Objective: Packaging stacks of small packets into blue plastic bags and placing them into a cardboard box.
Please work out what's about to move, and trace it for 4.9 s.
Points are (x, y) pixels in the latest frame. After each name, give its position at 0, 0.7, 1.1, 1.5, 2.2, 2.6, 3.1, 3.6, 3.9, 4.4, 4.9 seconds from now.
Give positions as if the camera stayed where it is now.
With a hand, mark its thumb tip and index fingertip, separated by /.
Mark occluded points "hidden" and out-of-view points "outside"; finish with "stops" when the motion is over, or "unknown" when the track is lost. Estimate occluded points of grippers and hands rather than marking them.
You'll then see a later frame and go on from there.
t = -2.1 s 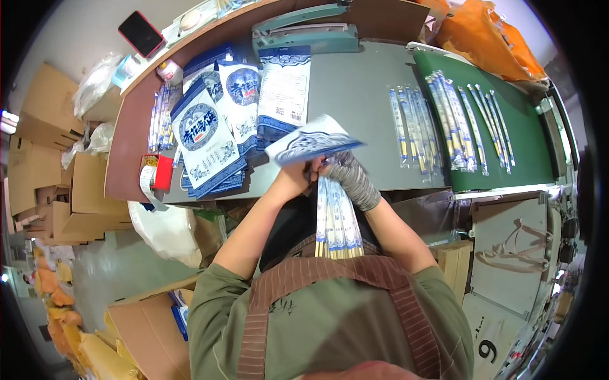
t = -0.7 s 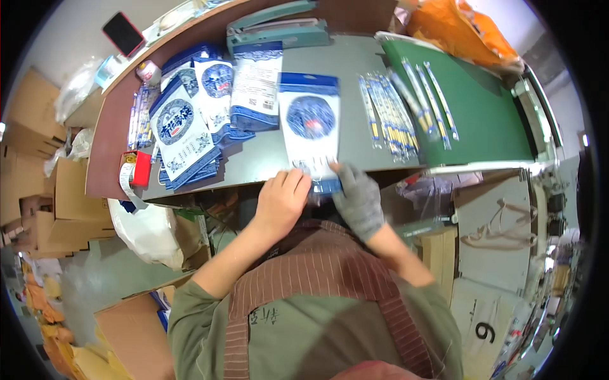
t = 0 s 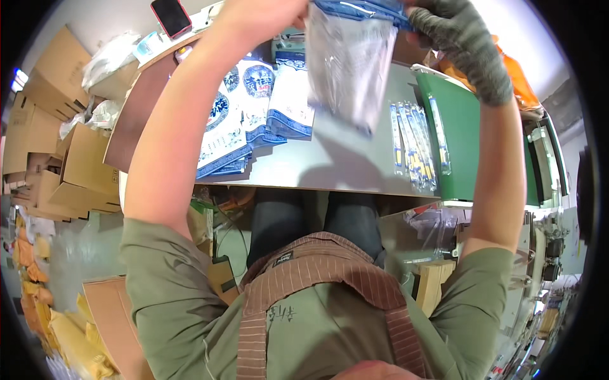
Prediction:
blue and white plastic bag: (350, 65) (282, 105) (330, 81) (343, 163) (332, 173) (264, 185) (162, 320) (180, 316) (156, 297) stops
blue and white plastic bag: (291, 97) (308, 72) (331, 49) (362, 128) (303, 188) (206, 221) (170, 327) (177, 316) hidden hidden hidden
blue and white plastic bag: (257, 100) (249, 91) (299, 153) (300, 185) (292, 180) (224, 208) (175, 331) (175, 316) hidden hidden hidden
bundle of wrapped chopsticks: (414, 144) (414, 144) (414, 144) (414, 144) (414, 144) (414, 144) (414, 144) (414, 144) (413, 143) (393, 136) (363, 142)
left hand: (301, 2)/(313, 4) (255, 109)/(250, 110) (278, 142)/(289, 140) (276, 166)/(300, 167) (322, 165)/(304, 154) (258, 218)/(246, 193) (158, 323)/(163, 314) (154, 298)/(157, 299) (146, 244)/(126, 223) (392, 127)/(383, 100) (375, 122)/(358, 110)
right hand: (405, 29)/(391, 16) (294, 98)/(302, 104) (347, 78)/(329, 76) (354, 164)/(343, 171) (350, 189)/(366, 165) (278, 208)/(274, 201) (158, 319)/(159, 300) (393, 198)/(400, 188) (421, 184)/(442, 177) (413, 151)/(430, 154) (361, 117)/(361, 114)

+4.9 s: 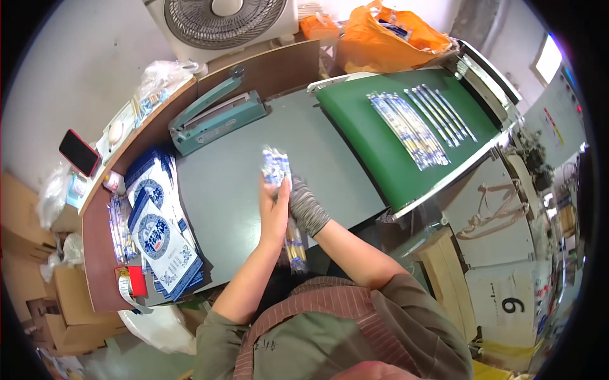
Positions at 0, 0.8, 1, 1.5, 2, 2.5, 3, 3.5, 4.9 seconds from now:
blue and white plastic bag: (164, 245) (164, 245) (164, 245) (161, 242) (163, 237) (221, 214) (235, 223) (240, 230) (224, 207)
bundle of wrapped chopsticks: (285, 204) (284, 280) (265, 278) (233, 278) (257, 279) (265, 281) (282, 294) hidden hidden
bundle of wrapped chopsticks: (419, 125) (419, 125) (419, 125) (419, 125) (419, 125) (419, 125) (419, 125) (419, 125) (346, 166)
left hand: (285, 181)/(270, 171) (290, 272)/(299, 255) (264, 270)/(262, 258) (189, 285)/(186, 278) (190, 271)/(185, 272) (257, 244)/(257, 237) (279, 272)/(279, 262) (247, 288)/(242, 278) (253, 251)/(252, 241)
right hand: (274, 176)/(277, 169) (252, 245)/(242, 227) (256, 242)/(258, 244) (240, 238)/(241, 241) (262, 232)/(263, 236) (255, 248)/(252, 240) (289, 286)/(286, 272) (292, 264)/(278, 245) (315, 194)/(316, 172)

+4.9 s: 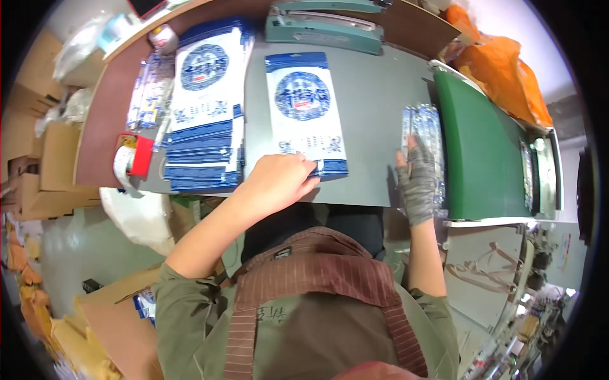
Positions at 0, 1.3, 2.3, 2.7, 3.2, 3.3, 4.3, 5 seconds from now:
blue and white plastic bag: (304, 114) (279, 103) stops
blue and white plastic bag: (204, 81) (204, 81) (198, 110) (179, 111) (335, 121) (337, 123) (349, 157) (353, 151)
bundle of wrapped chopsticks: (423, 147) (417, 127) (341, 216) (353, 224) (367, 229) (362, 226) (333, 246) (353, 226)
left hand: (307, 178)/(310, 166) (409, 165)/(399, 107) (199, 171)/(201, 162) (200, 134)/(199, 132) (346, 171)/(353, 161) (345, 175)/(353, 161) (324, 226)/(333, 218) (330, 221)/(339, 194)
right hand: (395, 156)/(407, 137) (409, 135)/(430, 82) (344, 165)/(339, 159) (358, 176)/(353, 170) (367, 195)/(364, 183) (358, 188)/(354, 179) (345, 242)/(348, 229) (375, 213)/(374, 189)

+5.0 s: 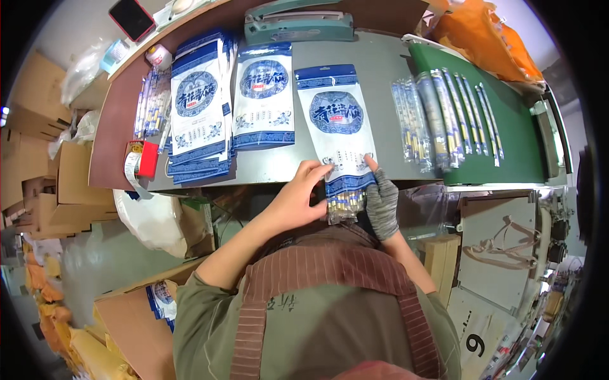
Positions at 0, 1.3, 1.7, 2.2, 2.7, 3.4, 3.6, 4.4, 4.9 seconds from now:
blue and white plastic bag: (338, 131) (263, 69) (258, 86) stops
bundle of wrapped chopsticks: (440, 119) (440, 119) (440, 119) (364, 110) (346, 98) (340, 27) (336, 35) (240, 193) (229, 169)
left hand: (322, 199)/(328, 172) (237, 112)/(239, 105) (331, 138)/(323, 116) (378, 121)/(375, 109) (381, 94)/(355, 86) (381, 128)/(352, 59) (382, 135)/(356, 62) (355, 206)/(364, 185) (196, 162)/(198, 150)
right hand: (370, 190)/(366, 166) (310, 112)/(300, 101) (447, 124)/(455, 111) (400, 119)/(420, 105) (384, 103)/(393, 98) (362, 103)/(388, 47) (355, 106)/(383, 56) (332, 146)/(324, 102) (312, 140)/(309, 140)

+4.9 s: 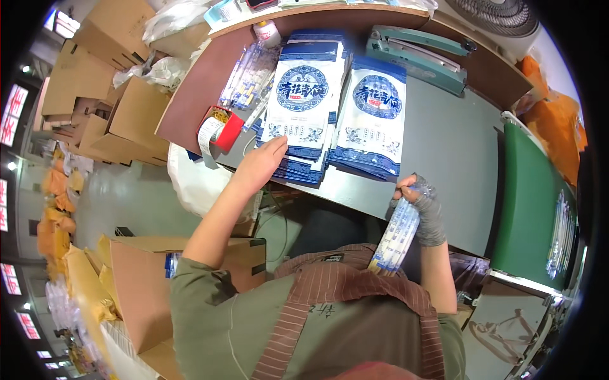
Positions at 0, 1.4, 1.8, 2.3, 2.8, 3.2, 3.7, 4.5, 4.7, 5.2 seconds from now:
blue and white plastic bag: (373, 114) (373, 114) (373, 114) (373, 114) (373, 114) (373, 114) (373, 114) (373, 114) (379, 167) (395, 210)
blue and white plastic bag: (300, 103) (409, 150) (420, 196) (412, 151) (458, 156) (492, 166) (491, 132) (374, 104) (378, 105) (399, 179)
bundle of wrapped chopsticks: (397, 233) (413, 248) (385, 279) (416, 221) (430, 208) (494, 213) hidden hidden hidden hidden
left hand: (279, 156)/(285, 144) (416, 201)/(424, 189) (392, 267)/(412, 263) (397, 212)/(410, 188) (412, 187)/(409, 182) (504, 179)/(488, 149) (521, 173)/(517, 106) (353, 162)/(365, 148) (353, 148)/(363, 137) (393, 321)/(394, 313)
right hand: (407, 189)/(402, 185) (424, 207)/(424, 205) (393, 273)/(397, 255) (429, 204)/(442, 199) (466, 200)/(467, 176) (537, 167)/(536, 152) (540, 112)/(535, 102) (392, 168)/(388, 154) (401, 165)/(398, 150) (427, 174)/(396, 180)

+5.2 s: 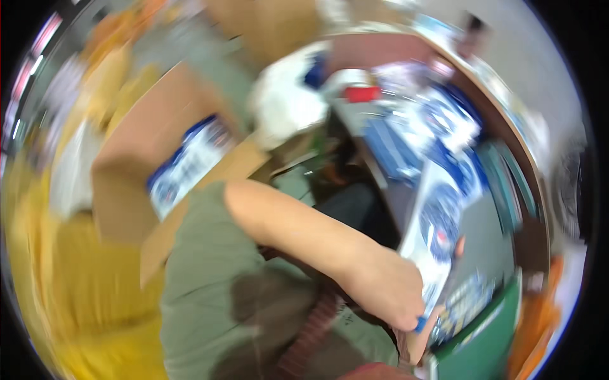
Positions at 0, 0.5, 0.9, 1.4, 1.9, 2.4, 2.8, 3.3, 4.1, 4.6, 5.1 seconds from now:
blue and white plastic bag: (433, 242) (160, 211) (178, 192) (212, 160) (212, 160) (212, 160) (212, 160) (212, 160) (212, 160) hidden hidden
blue and white plastic bag: (436, 233) (187, 196) (176, 188) (212, 160) (212, 160) (212, 160) (212, 160) (212, 160) (212, 160) hidden hidden
blue and white plastic bag: (433, 122) (433, 122) (433, 122) (433, 122) (433, 122) (433, 122) (433, 122) (433, 122) (433, 122) (414, 123) (407, 113)
bundle of wrapped chopsticks: (464, 306) (464, 306) (464, 306) (464, 306) (465, 301) (450, 243) (451, 247) (516, 244) (414, 265) (413, 255) (419, 264)
left hand: (391, 315)/(395, 309) (175, 189)/(196, 178) (189, 191)/(179, 188) (177, 139)/(168, 132) (460, 290)/(473, 262) (448, 231)/(461, 212) (474, 228)/(463, 209) (478, 274)/(514, 195) (415, 267)/(409, 265) (387, 140)/(385, 139) (398, 144)/(387, 137)
right hand: (456, 244)/(442, 228) (198, 164)/(203, 165) (326, 191)/(334, 167) (422, 342)/(434, 346) (435, 310)/(453, 320) (451, 283)/(467, 292) (467, 258)/(476, 268) (493, 236)/(519, 235) (439, 248)/(438, 242) (438, 239)/(436, 236) (438, 248)/(437, 244)

